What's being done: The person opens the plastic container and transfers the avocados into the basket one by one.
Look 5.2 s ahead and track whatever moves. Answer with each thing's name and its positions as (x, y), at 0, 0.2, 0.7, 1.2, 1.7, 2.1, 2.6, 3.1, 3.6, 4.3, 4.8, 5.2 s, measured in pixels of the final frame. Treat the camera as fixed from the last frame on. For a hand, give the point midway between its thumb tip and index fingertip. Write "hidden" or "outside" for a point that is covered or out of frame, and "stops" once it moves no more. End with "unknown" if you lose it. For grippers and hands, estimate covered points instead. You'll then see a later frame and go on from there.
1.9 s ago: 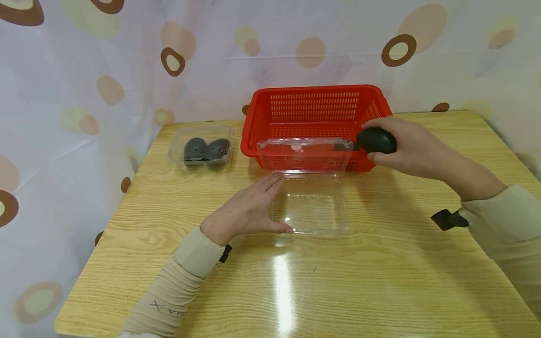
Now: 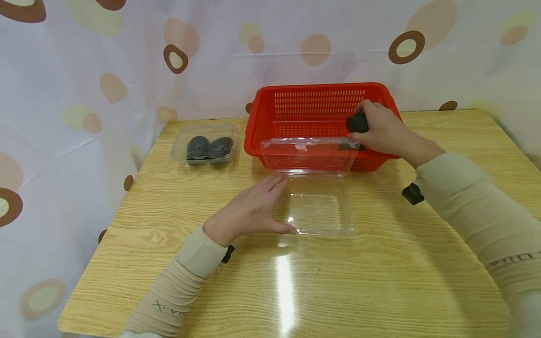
dark green avocado: (358, 124) (357, 124) (355, 123) (357, 125) (357, 128) (356, 131) (355, 135) (357, 139) (359, 139) stops
right hand: (355, 126) (354, 127) (352, 121) (359, 121) (356, 128) (353, 134) (352, 137) (353, 131) (358, 127) (368, 134) (378, 145) (378, 155)

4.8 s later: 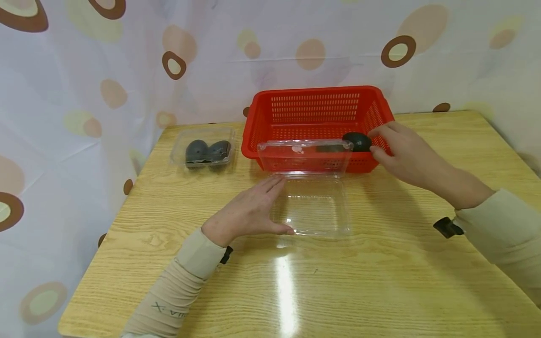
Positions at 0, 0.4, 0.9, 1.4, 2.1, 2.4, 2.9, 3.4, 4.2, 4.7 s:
clear plastic clamshell container: (308, 189) (308, 189) (308, 189) (308, 189) (308, 189) (308, 188) (308, 188) (317, 187) (335, 188) (345, 188)
right hand: (373, 146) (372, 155) (364, 171) (354, 182) (326, 201) (322, 204) (324, 205) (333, 207) (347, 206) (354, 206)

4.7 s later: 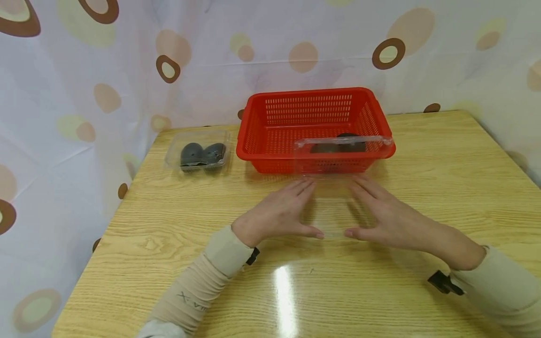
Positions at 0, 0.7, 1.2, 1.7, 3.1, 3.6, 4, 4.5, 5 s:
clear plastic clamshell container: (339, 188) (357, 187) (368, 187) (384, 187) (433, 188) (437, 176) stops
left hand: (324, 207) (340, 207) (349, 209) (361, 209) (405, 208) (406, 202) (399, 197) (365, 189) (322, 185)
right hand: (348, 205) (367, 203) (380, 205) (393, 204) (433, 190) (447, 185) (454, 179) (442, 168) (398, 170)

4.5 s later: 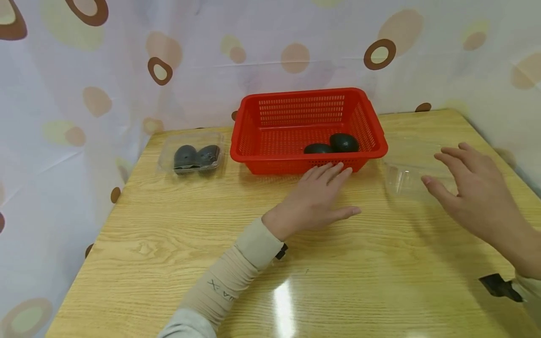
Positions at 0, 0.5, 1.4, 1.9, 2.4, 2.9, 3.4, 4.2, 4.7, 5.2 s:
clear plastic clamshell container: (193, 154) (193, 154) (193, 154) (193, 154) (193, 154) (193, 154) (194, 153) (194, 157) (196, 161) (198, 167)
dark green avocado: (185, 158) (185, 158) (185, 158) (185, 158) (185, 158) (185, 158) (187, 156) (185, 158) (187, 163) (189, 170)
dark green avocado: (207, 157) (207, 157) (207, 157) (207, 157) (207, 157) (207, 157) (206, 154) (206, 158) (208, 164) (211, 169)
left hand: (358, 189) (315, 186) (238, 167) (207, 159) (189, 152) (186, 148) (194, 151) (197, 162) (199, 169) (201, 176)
right hand: (432, 168) (389, 170) (298, 179) (261, 187) (232, 184) (215, 177) (216, 172) (218, 172) (220, 178) (223, 184)

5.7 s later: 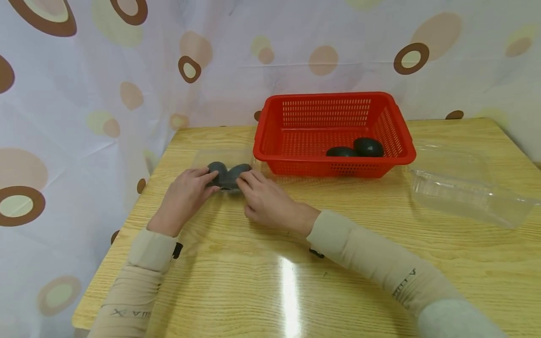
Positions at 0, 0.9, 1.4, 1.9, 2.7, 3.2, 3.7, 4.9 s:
clear plastic clamshell container: (225, 171) (228, 182) (234, 189) (246, 192) (274, 196) (284, 196) (287, 197) (293, 201)
dark green avocado: (217, 173) (219, 185) (226, 192) (237, 195) (264, 195) (274, 196) (276, 197) (280, 210)
dark green avocado: (238, 175) (241, 187) (249, 194) (260, 197) (287, 200) (299, 201) (304, 202) (309, 209)
left hand: (226, 182) (229, 197) (237, 203) (248, 205) (279, 205) (287, 205) (290, 204) (295, 189)
right hand: (250, 190) (254, 205) (262, 212) (273, 215) (300, 217) (311, 218) (319, 200) (318, 203)

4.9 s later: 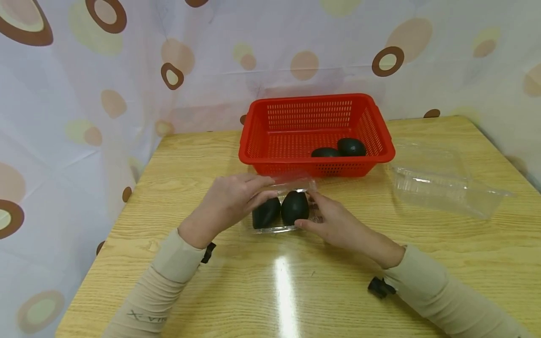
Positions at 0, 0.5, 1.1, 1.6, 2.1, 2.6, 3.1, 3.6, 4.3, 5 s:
clear plastic clamshell container: (279, 202) (279, 199) (280, 195) (283, 191) stops
dark green avocado: (265, 212) (265, 212) (265, 212) (269, 213) (272, 216) stops
dark green avocado: (294, 208) (294, 208) (294, 208) (298, 216) (302, 217) (306, 217) (305, 217) (303, 217) (300, 215) (300, 213)
left hand: (280, 190) (272, 171) (269, 172) (276, 203) (275, 214) stops
right hand: (303, 203) (306, 206) (305, 206) (313, 211) (318, 212) (321, 207) (312, 204) (299, 213) (294, 216) (295, 211)

